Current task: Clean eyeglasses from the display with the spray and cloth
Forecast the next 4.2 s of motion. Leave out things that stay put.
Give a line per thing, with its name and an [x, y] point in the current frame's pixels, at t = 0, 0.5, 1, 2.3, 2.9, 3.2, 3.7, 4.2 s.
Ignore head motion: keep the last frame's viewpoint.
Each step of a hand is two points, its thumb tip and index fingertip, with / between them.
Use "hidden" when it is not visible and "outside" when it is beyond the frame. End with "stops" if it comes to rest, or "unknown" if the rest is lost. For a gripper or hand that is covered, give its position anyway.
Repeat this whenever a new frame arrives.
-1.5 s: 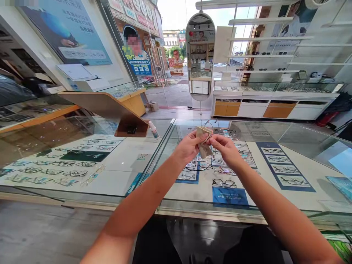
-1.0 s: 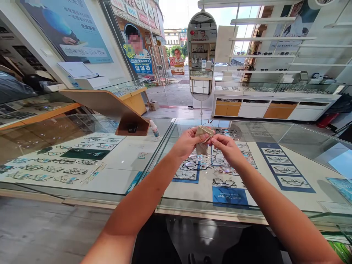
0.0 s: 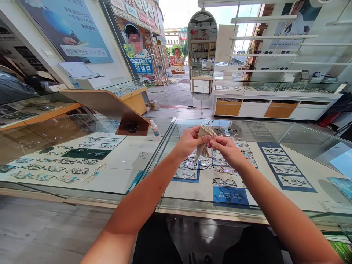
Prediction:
left hand: [212, 137]/[212, 134] [210, 131]/[209, 132] [210, 132]/[212, 132] [209, 131]/[210, 128] [207, 129]/[209, 133] [210, 136]/[209, 131] [214, 138]/[210, 137] [205, 129]/[209, 134]

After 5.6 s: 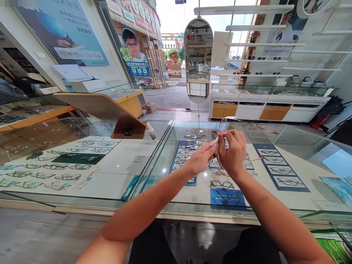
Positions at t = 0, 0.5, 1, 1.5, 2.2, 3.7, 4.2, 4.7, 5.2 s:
beige cleaning cloth: [218, 152] [196, 153] [176, 154] [157, 155] [157, 155] [157, 155] [157, 155] [157, 155] hidden
thin metal-frame eyeglasses: [223, 131] [229, 123] [219, 127] [211, 137] [208, 132] [215, 93] [212, 92] [209, 94] [212, 90]
left hand: [220, 144]/[226, 142] [177, 119]/[182, 123] [190, 132]/[185, 121] [209, 143]/[204, 125] [202, 132]/[190, 121] [210, 101]/[196, 88] [210, 96]/[196, 82] [212, 97]/[197, 84] [203, 92]/[193, 80]
right hand: [221, 134]/[219, 138] [226, 130]/[225, 134] [222, 132]/[219, 137] [216, 138]/[215, 146] [215, 138]/[223, 124] [229, 99]/[235, 86] [229, 99]/[232, 89] [227, 99]/[228, 94] [229, 94]/[232, 82]

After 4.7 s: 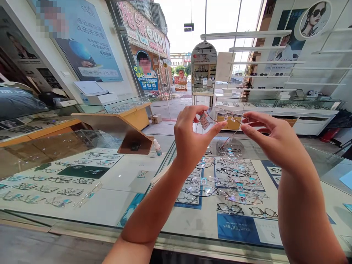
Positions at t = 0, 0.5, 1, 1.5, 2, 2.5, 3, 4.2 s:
thin metal-frame eyeglasses: [222, 120] [225, 117] [227, 116] [224, 114] [224, 110] [226, 111] [227, 111] [231, 114]
left hand: [225, 124]/[211, 112] [216, 118]/[205, 106] [214, 119]/[206, 110] [219, 120]/[207, 105] [216, 118]/[204, 100] [219, 119]/[205, 101] [221, 121]/[207, 101] [225, 125]/[213, 103]
right hand: [241, 126]/[240, 117] [243, 122]/[246, 109] [245, 121]/[246, 109] [245, 123]/[245, 108] [246, 122]/[249, 105] [253, 124]/[249, 107] [258, 124]/[259, 102] [258, 120]/[268, 111]

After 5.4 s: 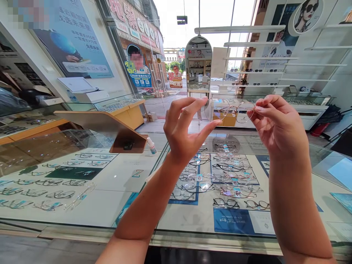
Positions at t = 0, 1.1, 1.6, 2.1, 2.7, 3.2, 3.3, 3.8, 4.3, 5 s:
thin metal-frame eyeglasses: [228, 111] [222, 109] [222, 108] [221, 108] [218, 106] [216, 106] [216, 106] [216, 106] [219, 116] [216, 121]
left hand: [219, 125]/[207, 100] [211, 117]/[201, 97] [211, 116]/[200, 95] [215, 118]/[200, 96] [212, 119]/[197, 93] [209, 117]/[197, 95] [210, 117]/[197, 95] [211, 117]/[199, 97] [218, 126]/[217, 108] [215, 130]/[215, 108]
right hand: [253, 109]/[265, 106] [253, 111]/[267, 106] [253, 111]/[267, 106] [254, 103]/[257, 104] [250, 103]/[247, 102] [249, 103]/[243, 101] [249, 103]/[243, 101] [248, 104]/[242, 101] [229, 119]/[228, 122] [225, 125]/[223, 130]

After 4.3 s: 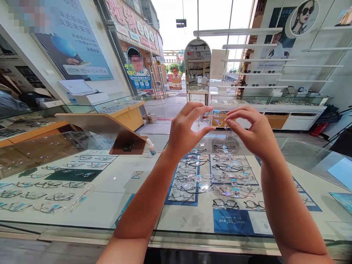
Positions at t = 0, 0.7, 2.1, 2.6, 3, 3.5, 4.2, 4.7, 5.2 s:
thin metal-frame eyeglasses: [217, 118] [213, 122] [220, 153] [217, 158] [215, 159] [214, 157] [214, 157] hidden hidden
left hand: [216, 128]/[214, 110] [213, 132]/[212, 110] [201, 157]/[201, 159] [199, 167]/[201, 168] [201, 169]/[200, 169] [199, 162]/[198, 162] [199, 160]/[199, 161] [210, 154]/[207, 156] [213, 158]/[211, 158]
right hand: [226, 121]/[225, 124] [222, 127]/[220, 131] [239, 145]/[249, 156] [233, 148]/[244, 158] [230, 150]/[240, 158] [229, 150]/[237, 158] [230, 150]/[239, 159] [214, 159]/[216, 158] [211, 163]/[215, 156]

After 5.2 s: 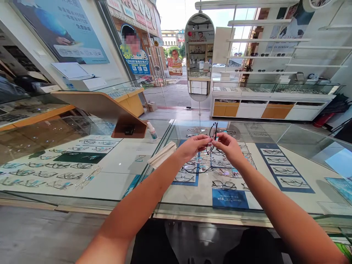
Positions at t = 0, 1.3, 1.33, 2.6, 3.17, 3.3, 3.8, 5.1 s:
left hand: [212, 139]/[210, 141] [212, 139]/[209, 141] [212, 139]/[209, 141] [211, 138]/[210, 139] [207, 136]/[206, 138] [205, 137]/[203, 139] [201, 142]/[203, 143] [210, 138]/[205, 141]
right hand: [210, 144]/[215, 138] [210, 144]/[214, 139] [210, 144]/[214, 139] [210, 143]/[214, 138] [219, 140]/[218, 135] [222, 141]/[220, 135] [230, 136]/[224, 138] [219, 139]/[220, 133]

